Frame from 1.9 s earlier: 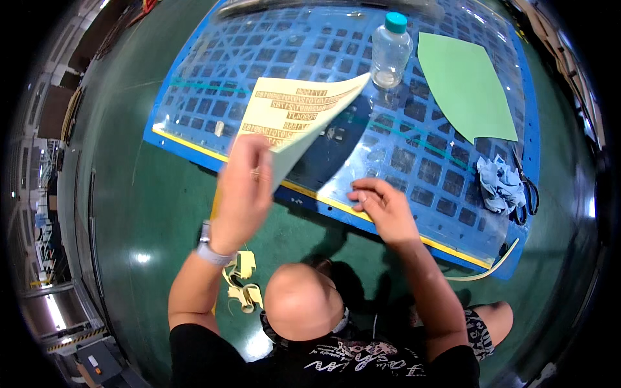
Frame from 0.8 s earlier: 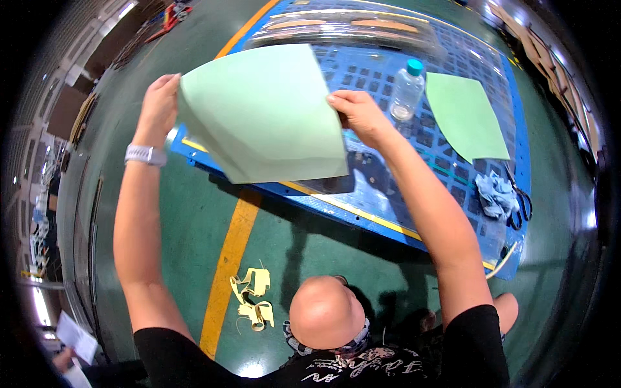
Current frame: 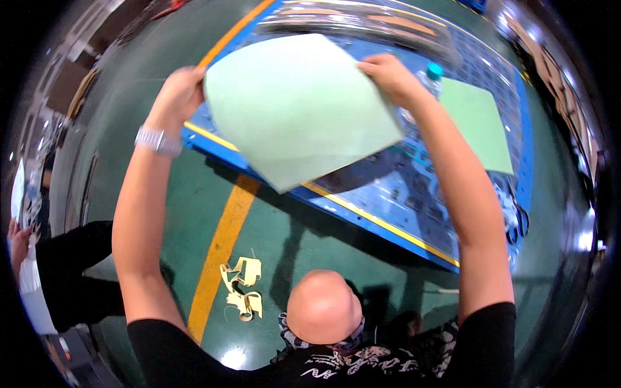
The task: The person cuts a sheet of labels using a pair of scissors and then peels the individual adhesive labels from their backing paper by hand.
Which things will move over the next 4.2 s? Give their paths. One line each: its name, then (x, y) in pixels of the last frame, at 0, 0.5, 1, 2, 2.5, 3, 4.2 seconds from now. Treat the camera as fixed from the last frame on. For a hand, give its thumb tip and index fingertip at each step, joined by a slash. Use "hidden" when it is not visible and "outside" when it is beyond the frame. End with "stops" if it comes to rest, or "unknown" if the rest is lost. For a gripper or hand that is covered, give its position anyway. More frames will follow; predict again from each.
yellow label sheet with green back: (296, 107) (316, 153) (314, 150) (317, 147) (314, 141) (282, 139) (356, 199)
left hand: (206, 66)/(217, 72) (292, 215)/(290, 198) (313, 223)/(324, 209) (348, 207)/(349, 196) (333, 194)/(339, 184) (251, 64)/(252, 56) (401, 150)/(403, 136)
right hand: (356, 67)/(353, 74) (442, 190)/(438, 186) (332, 223)/(327, 216) (356, 204)/(358, 200) (364, 193)/(373, 180) (340, 194)/(343, 190) (400, 241)/(408, 239)

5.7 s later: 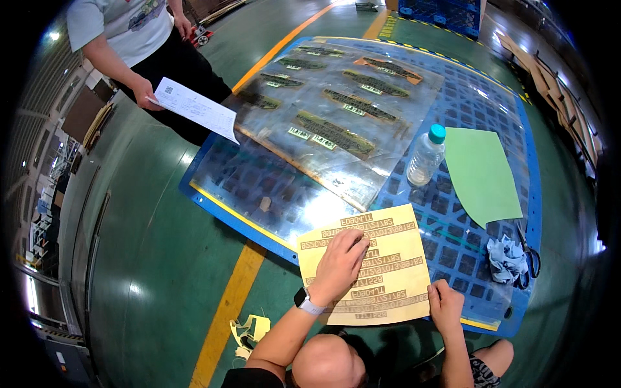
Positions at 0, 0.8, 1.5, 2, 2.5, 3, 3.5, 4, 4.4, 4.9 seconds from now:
yellow label sheet with green back: (367, 266) (366, 268) (366, 266) (361, 269) (396, 266) (360, 266) (367, 270) (374, 281) (374, 279) (371, 274)
black scissors: (528, 252) (528, 252) (528, 252) (528, 252) (528, 252) (518, 250) (545, 278) (459, 328) (441, 324) (442, 339)
left hand: (364, 253)/(367, 241) (364, 253)/(367, 241) (363, 254)/(367, 240) (360, 256)/(363, 241) (409, 339)/(419, 326) (409, 326)/(405, 328) (404, 314)/(407, 315) (402, 315)/(405, 304) (381, 310)/(393, 298) (422, 300)/(423, 300)
right hand: (431, 288)/(434, 292) (431, 285)/(434, 291) (430, 286)/(434, 290) (426, 287)/(431, 291) (501, 269)/(505, 262) (520, 271)/(529, 249) (533, 286)/(538, 269) (457, 349)/(446, 326) (441, 337)/(429, 319) (444, 349)/(432, 340)

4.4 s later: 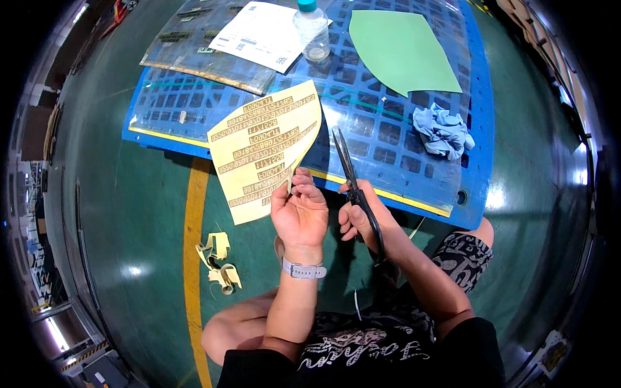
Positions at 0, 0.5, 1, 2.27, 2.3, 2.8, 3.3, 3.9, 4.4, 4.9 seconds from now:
yellow label sheet with green back: (265, 150) (277, 153) (276, 155) (275, 157) stops
black scissors: (356, 197) (372, 221) (365, 209) (363, 209) (362, 209) (360, 201) (360, 194) (357, 187) (358, 181) (357, 174)
left hand: (282, 183)/(292, 169) (338, 175)/(344, 177) (343, 180)/(351, 188) (328, 174)/(341, 180) (326, 174)/(341, 179) (327, 174)/(340, 183) (326, 174)/(339, 178) stops
right hand: (347, 207)/(343, 193) (369, 230)/(363, 224) (359, 217)/(359, 212) (358, 204)/(358, 224) (358, 205)/(358, 224) (354, 193)/(355, 214) (352, 184)/(354, 206) (350, 174)/(356, 207) (346, 165)/(348, 191) (345, 156)/(344, 182)

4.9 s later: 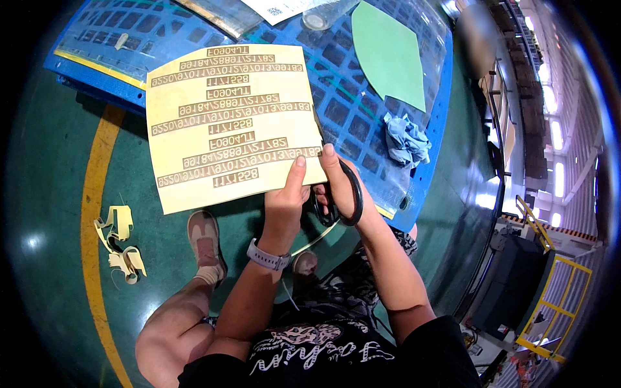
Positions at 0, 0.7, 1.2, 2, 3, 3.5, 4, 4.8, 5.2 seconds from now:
black scissors: (329, 163) (330, 155) (333, 145) (333, 135) (330, 118) (331, 110) (328, 99) (326, 92) (321, 93)
left hand: (300, 159)/(309, 161) (302, 157)/(312, 157) (304, 160)/(312, 156) (307, 162)/(310, 158) (305, 164)/(311, 162) (305, 168)/(308, 165) (305, 170)/(310, 167) (302, 172)/(307, 168) (294, 170)/(299, 166)
right hand: (331, 143)/(309, 168) (330, 133)/(311, 161) (330, 121)/(300, 141) (330, 110)/(301, 126) (325, 94)/(296, 111) (329, 82)/(296, 103) (326, 72)/(298, 95) (321, 61)/(290, 87) (317, 66)/(297, 98)

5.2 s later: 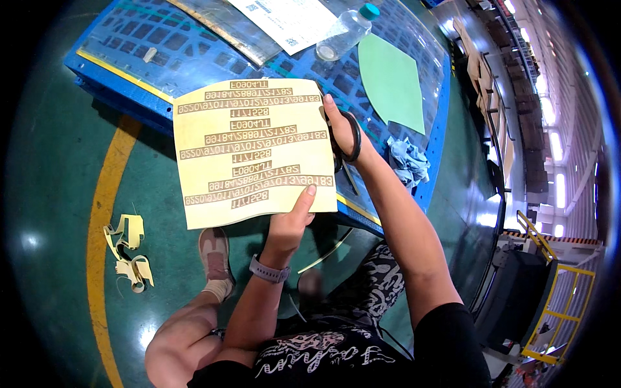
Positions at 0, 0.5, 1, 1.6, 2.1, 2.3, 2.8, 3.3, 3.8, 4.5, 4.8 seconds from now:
yellow label sheet with green back: (253, 152) (251, 151) (258, 141) (290, 135) (279, 132) (275, 130) (255, 134) stops
black scissors: (331, 119) (404, 133) (422, 141) (428, 145) stops
thin yellow offcut strip: (348, 177) (348, 177) (348, 177) (302, 118) (311, 264) stops
left hand: (308, 188)/(312, 185) (302, 179)/(308, 178) (295, 178)/(306, 183) (332, 213)/(321, 209) (311, 190)/(312, 181) (308, 190)/(308, 184) (296, 193)/(297, 190) (301, 193)/(303, 191) (303, 194)/(304, 190) stops
right hand: (328, 95)/(309, 124) (398, 131)/(402, 139) (428, 150)/(439, 143) (328, 163)/(333, 154) (343, 232)/(343, 223) (321, 185)/(318, 187) (311, 190)/(312, 188) (314, 197)/(318, 191) (315, 200)/(314, 190) (319, 201)/(317, 193) (320, 200)/(319, 194)

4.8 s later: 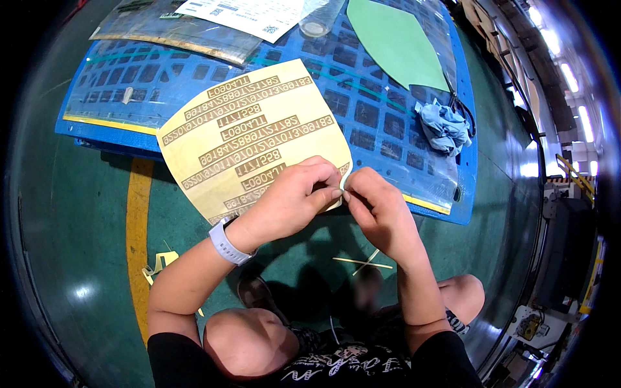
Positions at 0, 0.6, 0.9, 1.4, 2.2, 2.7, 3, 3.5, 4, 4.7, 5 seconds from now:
left hand: (335, 194)/(332, 191) (335, 190)/(332, 187) (337, 186)/(334, 186) (347, 189)/(343, 188) (352, 178)/(342, 186) (349, 171)/(347, 183) (345, 168)/(340, 180) (350, 177)/(349, 186) (366, 190)/(331, 183) (355, 175)/(356, 192) (349, 172)/(351, 191)
right hand: (352, 197)/(349, 190) (349, 194)/(353, 188) (351, 186)/(356, 185) (358, 185)/(358, 189) (351, 181)/(353, 188) (351, 176)/(351, 192) (354, 170)/(355, 191) (351, 169)/(344, 189) (351, 161)/(338, 186) (356, 157)/(349, 183) (339, 179)/(341, 188)

